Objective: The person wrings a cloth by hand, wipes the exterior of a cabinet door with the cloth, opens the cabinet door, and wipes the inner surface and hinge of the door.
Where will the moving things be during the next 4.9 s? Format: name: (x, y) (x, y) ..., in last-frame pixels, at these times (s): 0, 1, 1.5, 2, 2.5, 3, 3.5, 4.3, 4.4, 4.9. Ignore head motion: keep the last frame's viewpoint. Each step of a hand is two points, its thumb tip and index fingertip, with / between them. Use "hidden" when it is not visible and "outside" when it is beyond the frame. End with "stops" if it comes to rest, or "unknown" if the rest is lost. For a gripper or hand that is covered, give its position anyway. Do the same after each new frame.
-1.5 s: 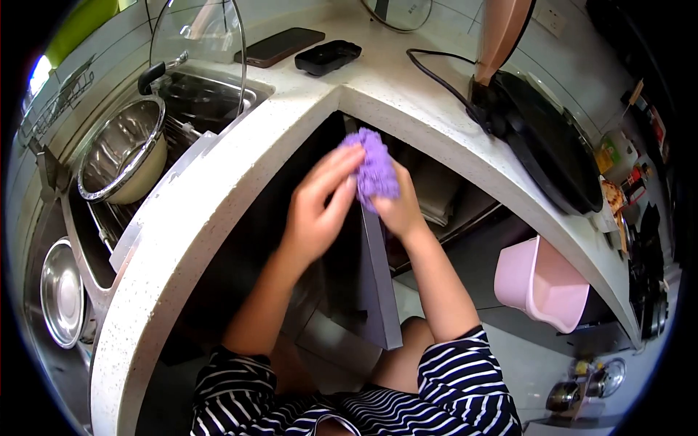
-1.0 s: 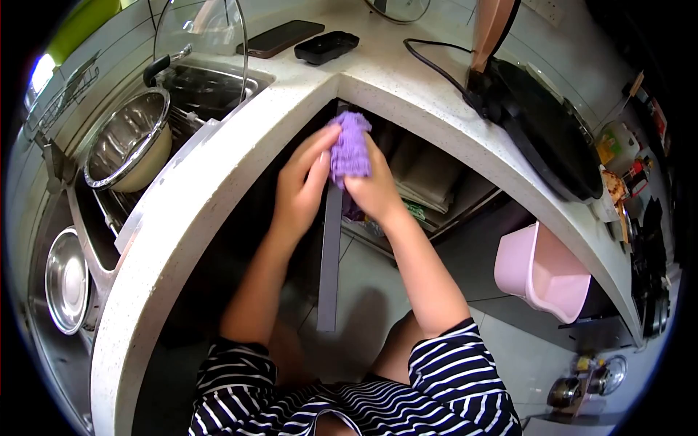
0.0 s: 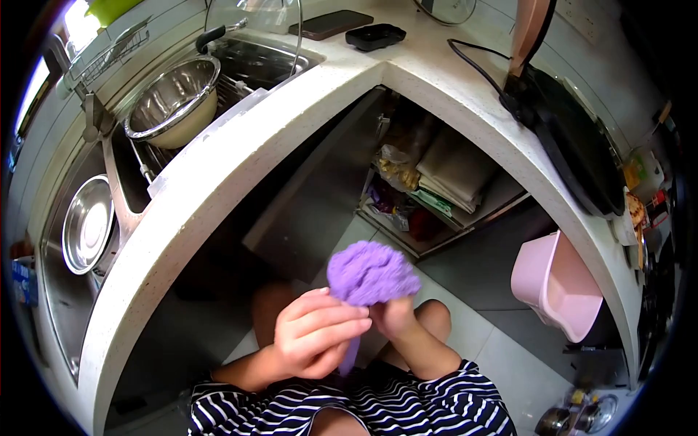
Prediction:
purple fluffy cloth: (371, 275) (334, 266) (314, 259) (269, 205) (295, 225) (332, 209) (323, 165) (369, 121) (369, 135) (386, 116)
left hand: (341, 335)/(364, 319) (337, 277)/(340, 259) (269, 267)/(257, 251) (264, 277)/(253, 253) (292, 273)/(285, 254) (328, 246)/(324, 224) (323, 239)/(309, 205) (373, 173)/(366, 140) (366, 184)/(363, 153) (388, 156)/(386, 127)
right hand: (376, 281)/(355, 281) (345, 281)/(355, 244) (363, 242)/(362, 232) (268, 224)/(277, 189) (289, 242)/(292, 215) (317, 217)/(343, 192) (305, 176)/(326, 144) (342, 121)/(375, 98) (341, 136)/(375, 114) unknown

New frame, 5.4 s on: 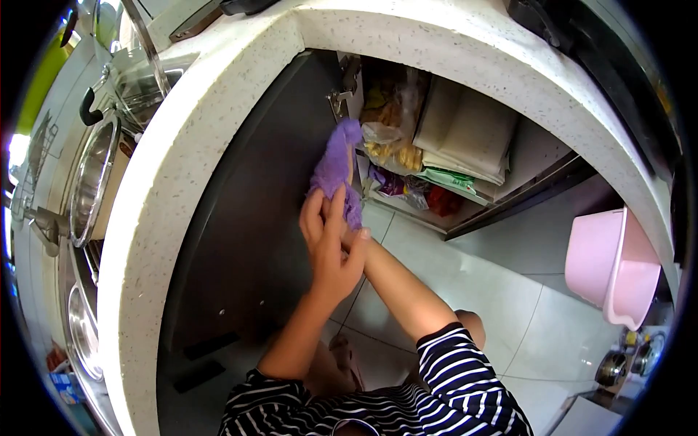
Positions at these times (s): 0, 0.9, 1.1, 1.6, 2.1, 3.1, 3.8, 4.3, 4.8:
purple fluffy cloth: (337, 169) (340, 189) (334, 205) (308, 251) (255, 315) (322, 251) (330, 211) (351, 183) (358, 175)
left hand: (358, 229)/(342, 191) (353, 238)/(339, 206) (349, 250)/(334, 221) (321, 301)/(308, 281) (281, 356)/(247, 350) (333, 283)/(323, 266) (355, 259)/(338, 234) (371, 226)/(354, 200) (377, 228)/(362, 191)

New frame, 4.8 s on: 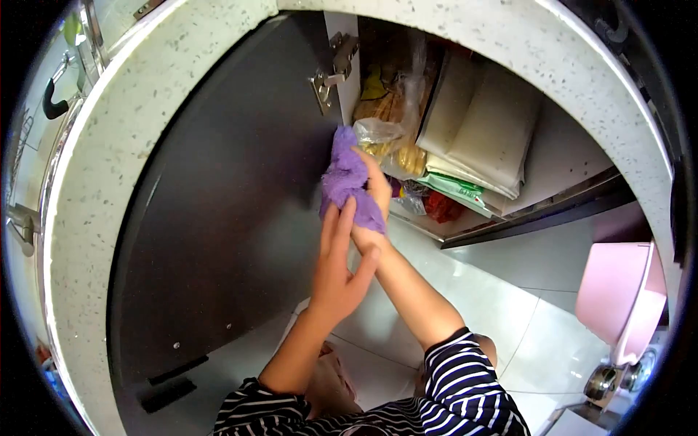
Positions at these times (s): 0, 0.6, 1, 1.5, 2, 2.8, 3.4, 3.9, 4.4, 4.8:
purple fluffy cloth: (347, 180) (358, 60) (353, 53) (348, 84) (345, 99) (339, 123) (334, 121) (367, 158) (331, 130) (362, 88)
left hand: (368, 247)/(351, 201) (385, 130)/(356, 74) (408, 96)/(373, 50) (425, 133)/(395, 78) (410, 78)/(373, 36) (404, 196)/(388, 134) (381, 201)/(365, 154) (396, 260)/(409, 226) (336, 213)/(344, 192) (371, 184)/(379, 160)
right hand: (341, 180)/(349, 148) (356, 60)/(358, 39) (350, 63)/(351, 43) (349, 92)/(350, 71) (358, 36)/(355, 24) (330, 131)/(322, 96) (339, 134)/(328, 94) (383, 119)/(353, 120) (354, 125)/(337, 105) (366, 52)/(366, 31)

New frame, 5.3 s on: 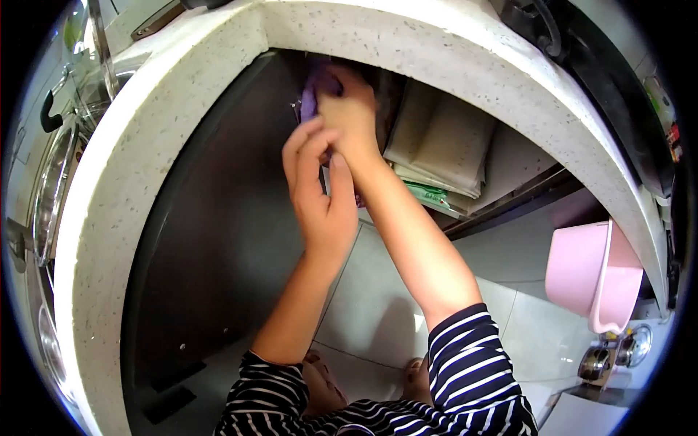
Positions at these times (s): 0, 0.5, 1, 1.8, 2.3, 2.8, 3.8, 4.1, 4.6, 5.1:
purple fluffy cloth: (314, 93) (317, 105) (317, 114) (303, 145) (310, 110) (307, 128) (310, 157) (309, 175) (329, 191) (319, 185)
left hand: (335, 158)/(335, 132) (331, 160)/(330, 131) (324, 176)/(326, 149) (337, 222)/(343, 204) (303, 240)/(305, 224) (308, 243)/(313, 227) (309, 242)/(299, 212) (320, 257)/(295, 228) (324, 250)/(314, 229) (319, 249)/(309, 232)
right hand: (328, 82)/(327, 69) (321, 81)/(340, 56) (320, 73)/(331, 59) (314, 117)/(327, 111) (300, 141)/(316, 105) (295, 150)/(321, 117) (293, 183)/(309, 147) (297, 202)/(310, 165) (314, 198)/(324, 184) (305, 203)/(319, 177)

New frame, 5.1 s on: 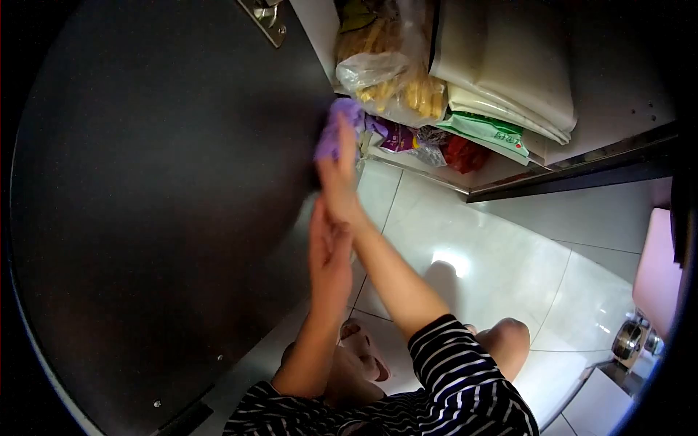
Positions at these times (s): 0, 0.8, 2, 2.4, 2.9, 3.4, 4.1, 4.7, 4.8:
purple fluffy cloth: (338, 128) (356, 145) (349, 151) (287, 211) (264, 256) (286, 265) (286, 275) (281, 297) (301, 280)
left hand: (345, 225)/(329, 197) (343, 215)/(339, 194) (295, 321)/(276, 290) (298, 324)/(272, 298) (296, 355)/(266, 337) (312, 344)/(307, 319) (287, 381)/(258, 369) (286, 405)/(243, 396) (288, 394)/(249, 381)
right hand: (320, 155)/(336, 117) (340, 158)/(353, 139) (331, 159)/(342, 136) (270, 254)/(266, 213) (254, 294)/(238, 273) (284, 296)/(288, 256) (269, 306)/(262, 290) (263, 335)/(258, 315) (278, 308)/(286, 279)

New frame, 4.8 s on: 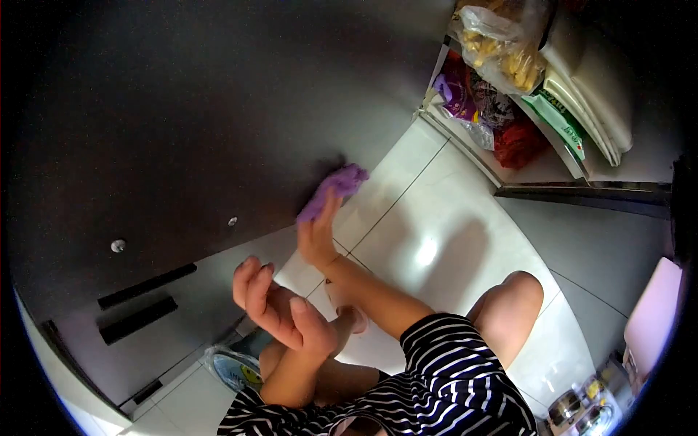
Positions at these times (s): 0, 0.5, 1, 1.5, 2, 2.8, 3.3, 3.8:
purple fluffy cloth: (333, 191) (346, 160) (379, 122) (407, 105) (419, 112) (403, 126) (386, 157) (325, 197)
left hand: (296, 304)/(256, 272) (347, 253)/(335, 216) (386, 204)/(364, 166) (409, 165)/(391, 135) (423, 148)/(410, 122) (401, 176)/(383, 146) (384, 195)/(374, 171) (331, 244)/(303, 230)
right hand: (295, 213)/(318, 184) (306, 185)/(339, 151) (351, 157)/(371, 115) (385, 129)/(406, 96) (399, 121)/(421, 103) (380, 138)/(403, 116) (370, 166)/(389, 150) (303, 229)/(302, 216)

